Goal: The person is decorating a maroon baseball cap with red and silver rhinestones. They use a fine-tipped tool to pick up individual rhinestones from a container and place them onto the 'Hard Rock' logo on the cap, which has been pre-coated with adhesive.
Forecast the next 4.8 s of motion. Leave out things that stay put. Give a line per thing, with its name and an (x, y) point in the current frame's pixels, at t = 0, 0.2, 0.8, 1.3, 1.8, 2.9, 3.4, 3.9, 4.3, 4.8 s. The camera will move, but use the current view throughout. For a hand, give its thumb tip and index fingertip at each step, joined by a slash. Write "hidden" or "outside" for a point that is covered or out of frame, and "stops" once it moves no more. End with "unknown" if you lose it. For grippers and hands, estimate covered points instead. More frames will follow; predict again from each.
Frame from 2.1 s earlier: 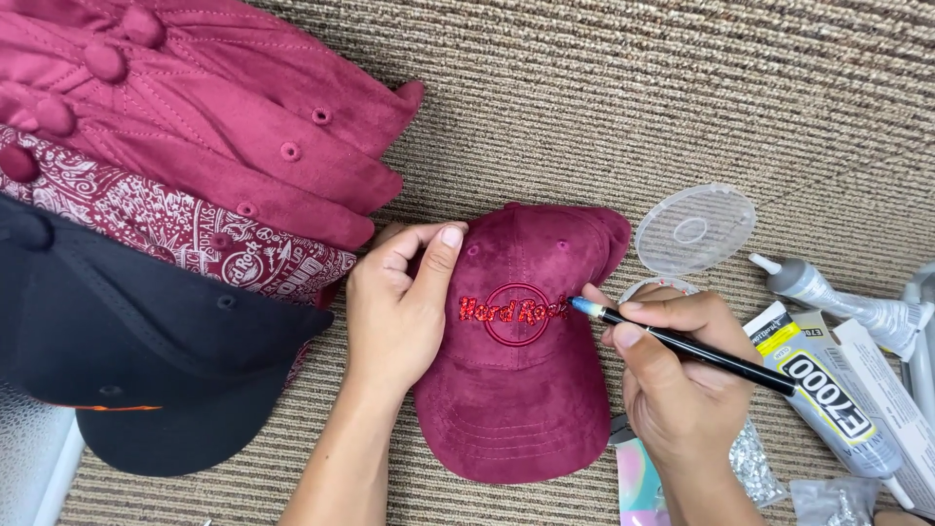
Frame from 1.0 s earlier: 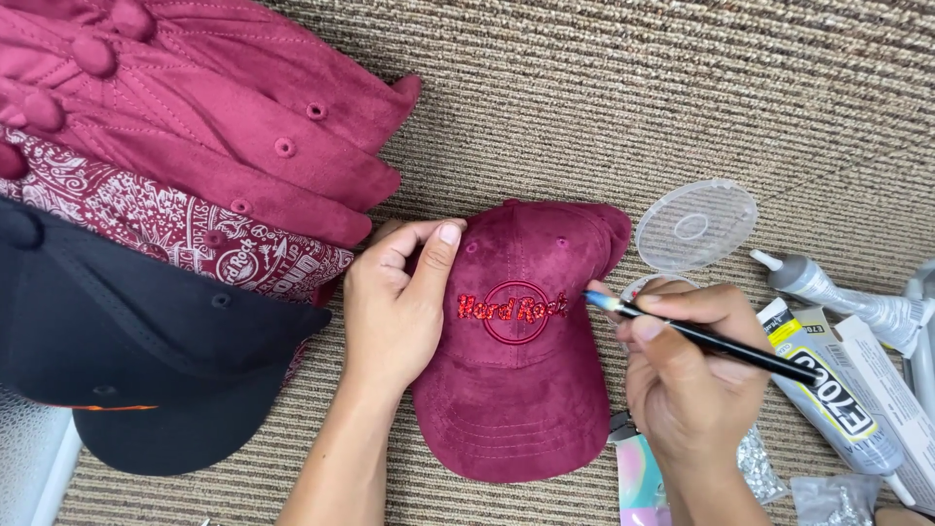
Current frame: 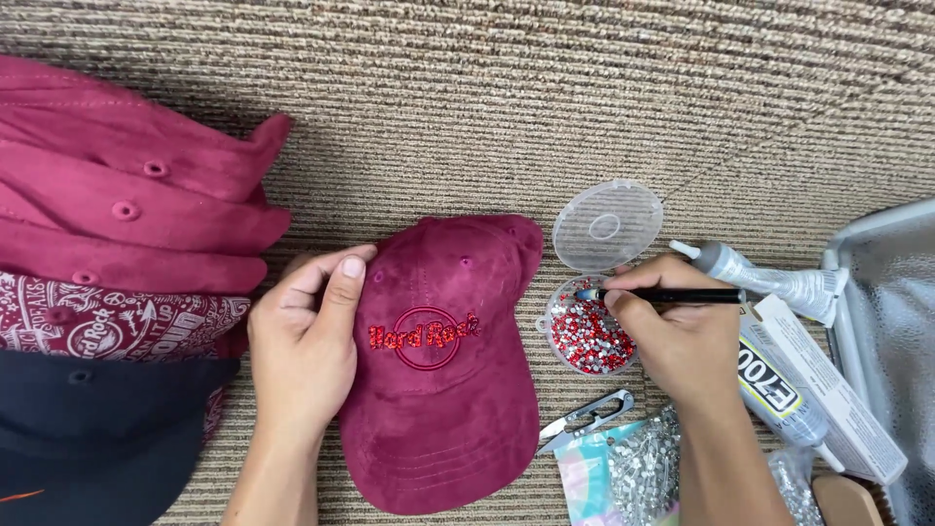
black rhinestone picker pen with blue tip: (663, 295) (676, 286) (663, 293) (660, 292) (746, 274) (593, 362) stops
right hand: (617, 301)/(612, 290) (633, 296)/(627, 282) (619, 298)/(616, 296) (618, 299)/(614, 293) (727, 269)/(729, 270) (539, 360)/(542, 341) (530, 359)/(538, 343) stops

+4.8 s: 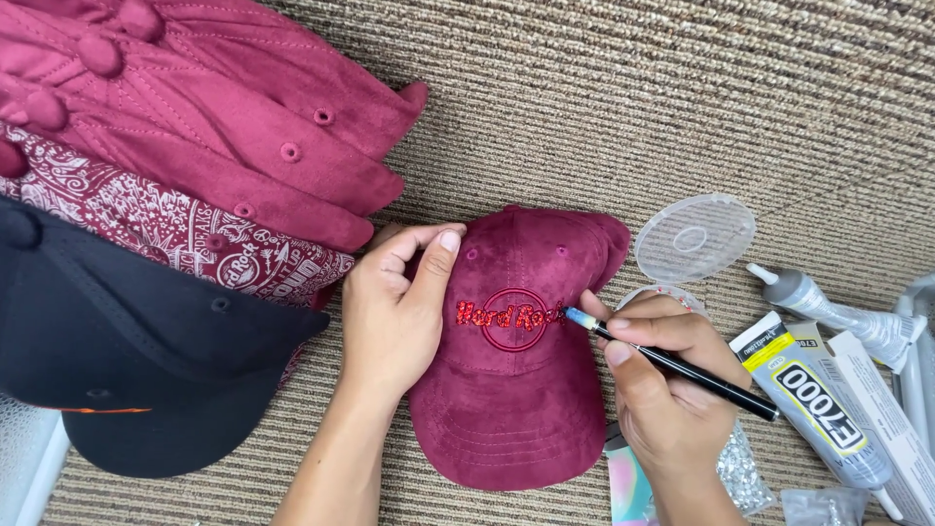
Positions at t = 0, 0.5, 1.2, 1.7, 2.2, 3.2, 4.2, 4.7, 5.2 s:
black rhinestone picker pen with blue tip: (671, 362) (670, 364) (695, 353) (683, 349) (792, 344) (764, 312) (770, 308) (762, 311) (805, 306)
right hand: (609, 349)/(622, 334) (607, 350)/(620, 338) (626, 334)/(645, 327) (617, 338)/(630, 325) (740, 326)/(753, 307) (718, 318)/(718, 308) (725, 317)/(723, 304) (717, 317)/(719, 314) (762, 304)/(761, 303)

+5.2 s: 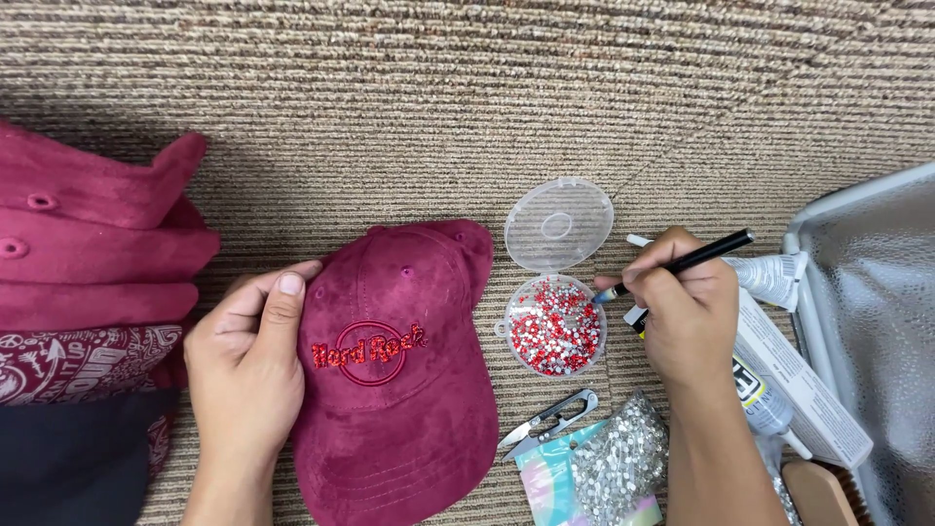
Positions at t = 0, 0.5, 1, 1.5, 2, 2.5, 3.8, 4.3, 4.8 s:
black rhinestone picker pen with blue tip: (673, 267) (664, 271) (649, 279) (644, 279) (738, 268) (659, 275) (531, 372) stops
right hand: (638, 273)/(634, 273) (628, 279)/(626, 279) (620, 288)/(612, 291) (616, 290)/(607, 290) (716, 267)/(714, 270) (676, 267)/(656, 271) (475, 359)/(480, 349) stops

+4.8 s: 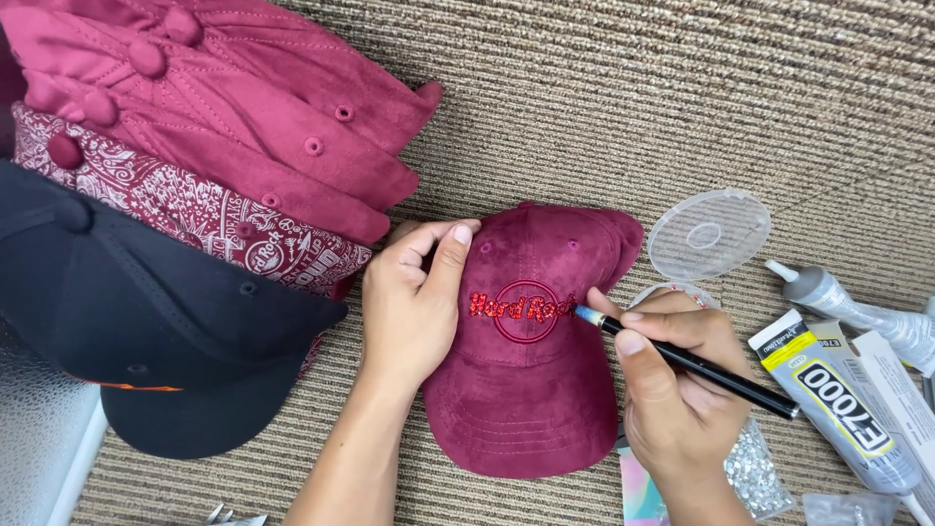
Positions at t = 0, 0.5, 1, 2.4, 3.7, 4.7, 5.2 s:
black rhinestone picker pen with blue tip: (685, 361) (688, 364) (861, 341) (803, 311) (798, 300) (810, 308) (874, 305)
right hand: (626, 337)/(636, 329) (624, 342)/(636, 332) (822, 329)/(845, 319) (759, 313)/(760, 311) (748, 309)/(747, 298) (767, 323)/(768, 312) (823, 311)/(836, 303)

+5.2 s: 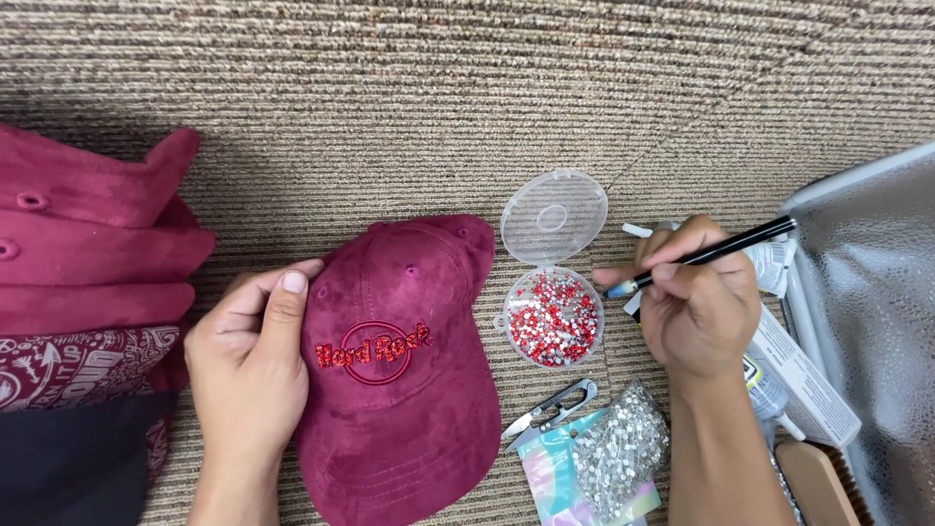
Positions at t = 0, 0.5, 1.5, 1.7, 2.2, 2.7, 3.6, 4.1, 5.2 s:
black rhinestone picker pen with blue tip: (701, 257) (617, 292) (660, 260) (672, 245) (666, 243) (662, 258) (623, 272) (684, 249) (555, 341)
right hand: (665, 271)/(670, 263) (577, 318)/(571, 317) (627, 273)/(617, 263) (647, 254)/(639, 244) (637, 250)/(630, 244) (623, 279)/(624, 265) (595, 291)/(582, 282) (663, 258)/(656, 254) (499, 342)/(505, 326)

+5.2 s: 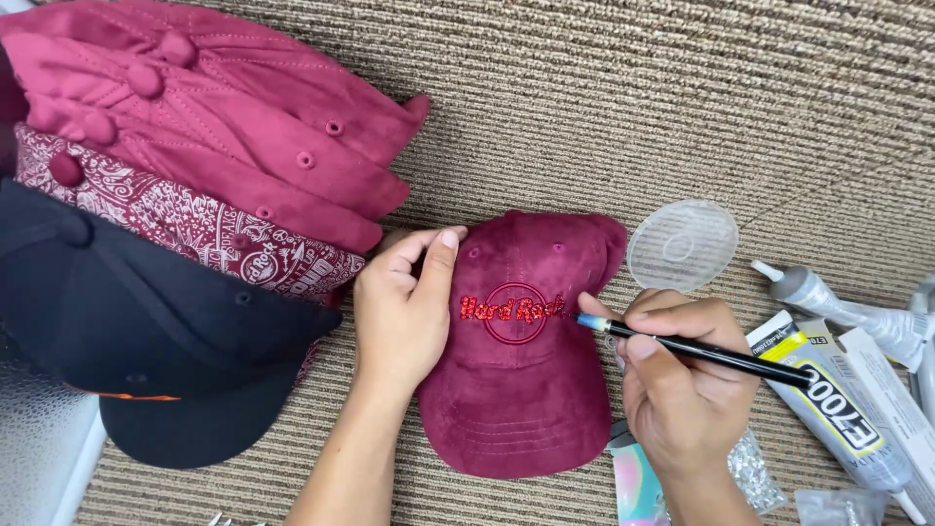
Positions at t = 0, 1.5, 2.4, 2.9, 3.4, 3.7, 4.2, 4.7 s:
black rhinestone picker pen with blue tip: (697, 349) (666, 359) (670, 358) (670, 357) (694, 342) (691, 345) (684, 347) (683, 347)
right hand: (635, 340)/(648, 326) (606, 347)/(616, 331) (613, 344)/(623, 329) (610, 344)/(623, 330) (644, 331)/(660, 319) (632, 339)/(645, 319) (624, 334)/(637, 325) (618, 334)/(634, 331)

